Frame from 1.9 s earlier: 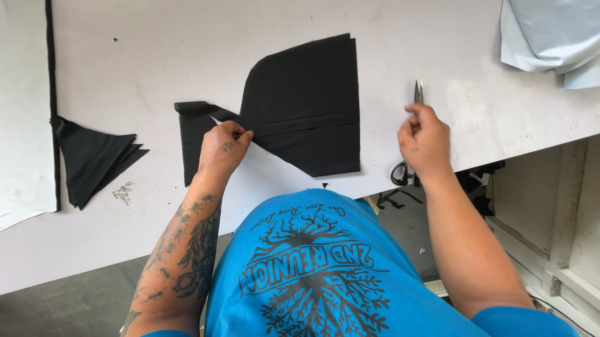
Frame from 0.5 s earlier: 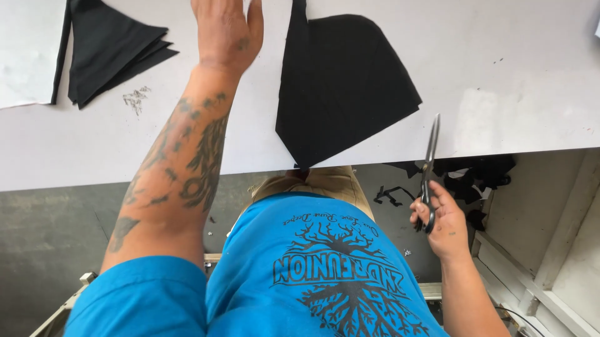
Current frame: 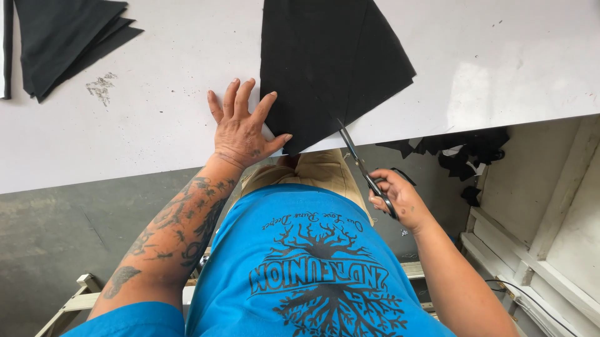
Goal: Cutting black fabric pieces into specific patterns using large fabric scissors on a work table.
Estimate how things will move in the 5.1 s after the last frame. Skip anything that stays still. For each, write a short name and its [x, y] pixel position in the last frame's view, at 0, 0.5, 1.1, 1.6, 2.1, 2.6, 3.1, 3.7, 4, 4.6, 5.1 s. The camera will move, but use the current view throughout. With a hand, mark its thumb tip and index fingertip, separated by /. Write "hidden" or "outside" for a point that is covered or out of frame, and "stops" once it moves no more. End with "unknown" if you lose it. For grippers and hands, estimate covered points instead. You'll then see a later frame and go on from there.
large black-handled fabric scissors: [357, 159] [357, 156] [339, 130] [326, 109] [313, 86] [295, 63] [411, 125] [414, 193] [386, 176] [382, 157] [384, 135]
black fabric piece: [328, 66] [328, 66] [328, 66] [328, 66] [328, 66] [328, 66] [334, 46] [356, 51] stops
left hand: [285, 138]/[272, 95] [286, 138]/[274, 94] [288, 139]/[275, 95] [288, 140]/[274, 95] [288, 140]/[275, 95] [289, 135]/[274, 96] [320, 157]/[330, 115] [346, 136]/[355, 93] [345, 142]/[366, 102] stops
right hand: [370, 202]/[371, 175] [364, 188]/[366, 166] [345, 162]/[349, 142] [334, 143]/[339, 123] [322, 119]/[328, 103] [307, 101]/[312, 80] [390, 167]/[399, 139] [415, 224]/[421, 201] [381, 206]/[389, 186] [374, 189]/[385, 173] [373, 169]/[386, 152]

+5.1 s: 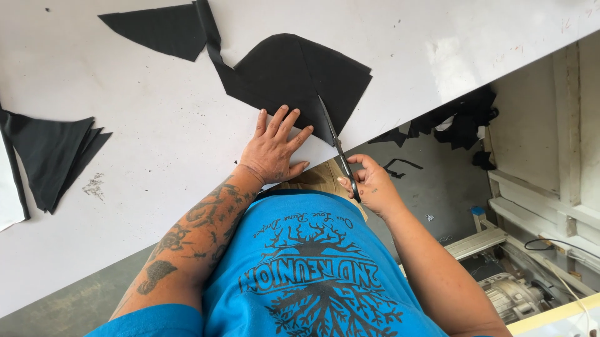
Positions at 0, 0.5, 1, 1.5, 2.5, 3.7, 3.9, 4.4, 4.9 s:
large black-handled fabric scissors: [339, 148] [329, 127] [320, 101] [321, 85] [327, 116] [291, 121] [276, 121] [262, 125] [237, 123]
left hand: [307, 164]/[313, 126] [305, 164]/[312, 127] [305, 165]/[312, 127] [304, 166]/[309, 131] [251, 166]/[237, 130] stops
right hand: [338, 181]/[348, 162] [329, 160]/[340, 144] [319, 136]/[329, 123] [326, 126]/[335, 109] [356, 131]/[348, 112] [320, 142]/[315, 121] [306, 145]/[303, 123] [289, 151]/[289, 129] [264, 156]/[265, 133]

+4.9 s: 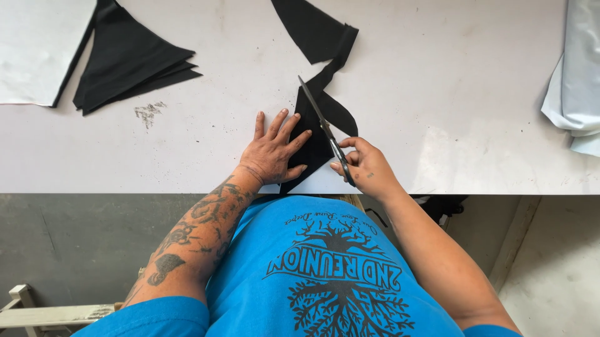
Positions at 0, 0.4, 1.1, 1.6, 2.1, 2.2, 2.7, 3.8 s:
large black-handled fabric scissors: [326, 128] [476, 220] [431, 129] [434, 104] stops
black fabric piece: [314, 139] [317, 134] [275, 88] [280, 92] [198, 108] [191, 121] [35, 34] [105, 49]
long black fabric offcut: [323, 47] [427, 155] [542, 223] hidden hidden hidden hidden hidden
left hand: [304, 169]/[310, 132] [303, 166]/[306, 129] [269, 139]/[267, 117] [251, 137]/[242, 118] [161, 136]/[170, 129] [132, 133]/[138, 126] outside/[9, 25] [49, 100]/[12, 97]
right hand: [334, 167]/[340, 148] [485, 243]/[477, 236] [408, 158]/[427, 145] [289, 125]/[289, 118] [188, 91]/[157, 73] [188, 118]/[155, 80] outside [169, 58]/[167, 20]

